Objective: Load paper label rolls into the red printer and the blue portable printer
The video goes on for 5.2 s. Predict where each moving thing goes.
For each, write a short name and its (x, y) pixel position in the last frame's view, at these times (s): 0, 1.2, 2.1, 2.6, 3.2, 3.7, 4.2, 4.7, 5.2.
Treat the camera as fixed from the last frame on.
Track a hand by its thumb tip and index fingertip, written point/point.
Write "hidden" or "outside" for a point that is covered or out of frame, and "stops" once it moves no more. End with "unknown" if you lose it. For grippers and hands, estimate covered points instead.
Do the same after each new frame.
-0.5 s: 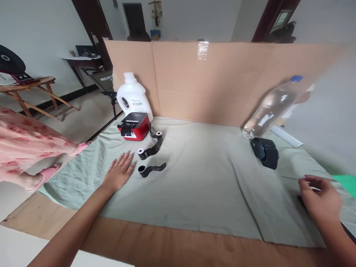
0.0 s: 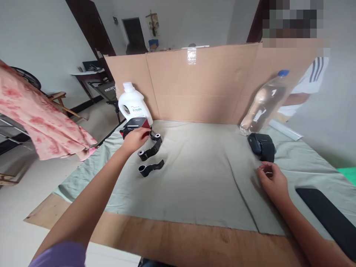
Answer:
blue portable printer: (261, 145) (261, 145) (261, 145) (260, 147) (229, 151) (195, 158) stops
black label roll with white core: (143, 155) (141, 156) (126, 165) (117, 170) stops
thin black label roll with hollow core: (144, 171) (144, 171) (131, 169) (127, 172) (123, 175) stops
left hand: (150, 138)/(150, 135) (148, 157)/(148, 152) (137, 169)/(139, 164) (146, 175)/(150, 167) (197, 201)/(204, 184) (192, 197)/(198, 198) (183, 155)/(185, 147) (183, 159)/(184, 147) (182, 159)/(188, 152)
right hand: (259, 169)/(262, 165) (261, 170)/(264, 166) (262, 171)/(267, 166) (266, 155)/(275, 149) (219, 150)/(229, 140) (183, 155)/(196, 140) (203, 152)/(202, 146) stops

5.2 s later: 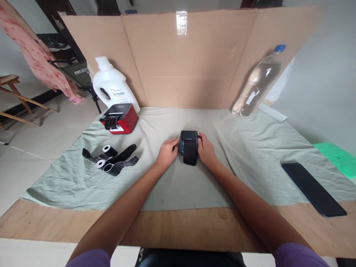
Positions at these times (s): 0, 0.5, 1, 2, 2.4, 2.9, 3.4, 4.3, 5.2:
black label roll with white core: hidden hidden hidden hidden hidden hidden hidden (192, 142) (169, 134)
left hand: (176, 146)/(182, 138) (175, 147)/(181, 140) (174, 147)/(181, 140) (174, 145)/(181, 141) (174, 145)/(182, 141) (174, 145)/(182, 141) (182, 144)/(182, 138) (183, 145)/(182, 137) (163, 133)/(163, 122)
right hand: (198, 138)/(196, 132) (198, 138)/(196, 133) (199, 138)/(195, 133) (199, 138)/(195, 133) (198, 138)/(196, 131) (198, 138)/(196, 132) (201, 139)/(197, 137) (191, 136)/(191, 136) (175, 129)/(176, 133)

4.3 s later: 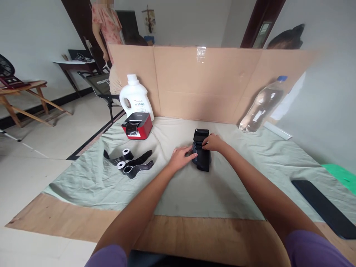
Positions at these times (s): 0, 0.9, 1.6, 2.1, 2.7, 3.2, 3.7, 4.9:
black label roll with white core: (122, 165) (122, 165) (122, 165) (122, 165) (116, 162) (191, 134) (194, 143) (201, 149)
black label roll with white core: (204, 152) (190, 143) (158, 184) (148, 175) stops
left hand: (196, 154)/(194, 147) (183, 141)/(182, 131) (162, 185)/(158, 177) (152, 175)/(148, 166) (125, 163)/(117, 157) (200, 134)/(194, 128) (198, 148)/(191, 137) (205, 159)/(196, 149)
right hand: (203, 147)/(202, 146) (194, 139)/(193, 142) (219, 125)/(214, 122) (220, 125)/(216, 121) (218, 126)/(213, 122) (206, 134)/(199, 132) (203, 143)/(196, 142) (199, 148)/(200, 146)

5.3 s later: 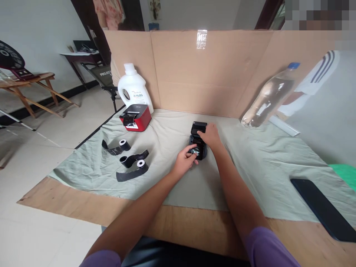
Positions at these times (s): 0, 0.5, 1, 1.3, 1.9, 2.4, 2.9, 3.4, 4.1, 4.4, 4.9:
left hand: (199, 152)/(197, 146) (197, 157)/(201, 158) (197, 159)/(202, 159) (196, 159)/(202, 159) (199, 157)/(203, 158) (200, 157)/(203, 157) (199, 157)/(203, 156) (185, 148)/(192, 141) (186, 148)/(192, 142) (186, 147)/(191, 139) (194, 149)/(195, 144)
right hand: (199, 132)/(205, 126) (201, 136)/(201, 132) (200, 141)/(198, 137) (198, 142)/(196, 134) (198, 142)/(197, 135) (198, 142)/(197, 135) (197, 142)/(196, 135) (196, 143)/(196, 136) (202, 143)/(200, 134) (204, 142)/(202, 134) (194, 157)/(208, 139)

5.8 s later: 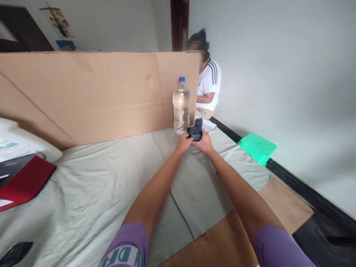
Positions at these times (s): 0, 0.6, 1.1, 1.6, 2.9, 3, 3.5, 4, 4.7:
red and black label printer: (22, 180) (22, 180) (22, 180) (18, 177) (131, 172) stops
left hand: (192, 139)/(193, 140) (169, 156)/(168, 147) outside outside (100, 188)/(105, 169) (100, 189)/(105, 170) (104, 194)/(108, 178) (105, 191)/(111, 181) (109, 188)/(113, 182)
right hand: (190, 142)/(201, 127) (185, 147)/(202, 128) (57, 189)/(68, 167) outside/(35, 160) (126, 194)/(140, 161) (126, 194)/(140, 161) (127, 197)/(146, 161) (125, 197)/(139, 163) (125, 197)/(140, 163)

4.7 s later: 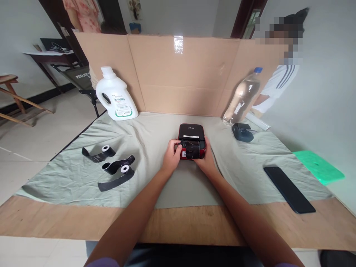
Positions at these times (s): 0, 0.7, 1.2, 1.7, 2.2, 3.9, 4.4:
black label roll with white core: (126, 171) (126, 171) (126, 171) (126, 171) (126, 171) (135, 162) (152, 148)
glossy black label roll: hidden (193, 148) (195, 143) (185, 125) (122, 138) (121, 149) (121, 149)
left hand: (179, 145)/(181, 143) (179, 146)/(182, 140) (180, 146)/(178, 136) (181, 146)/(178, 135) (183, 146)/(179, 135) (182, 147)/(180, 135) (181, 147)/(183, 139)
right hand: (190, 155)/(204, 136) (197, 154)/(203, 135) (192, 141)/(188, 141) (182, 118)/(181, 116) (125, 137)/(117, 137) (129, 163)/(127, 159) (149, 143)/(145, 137)

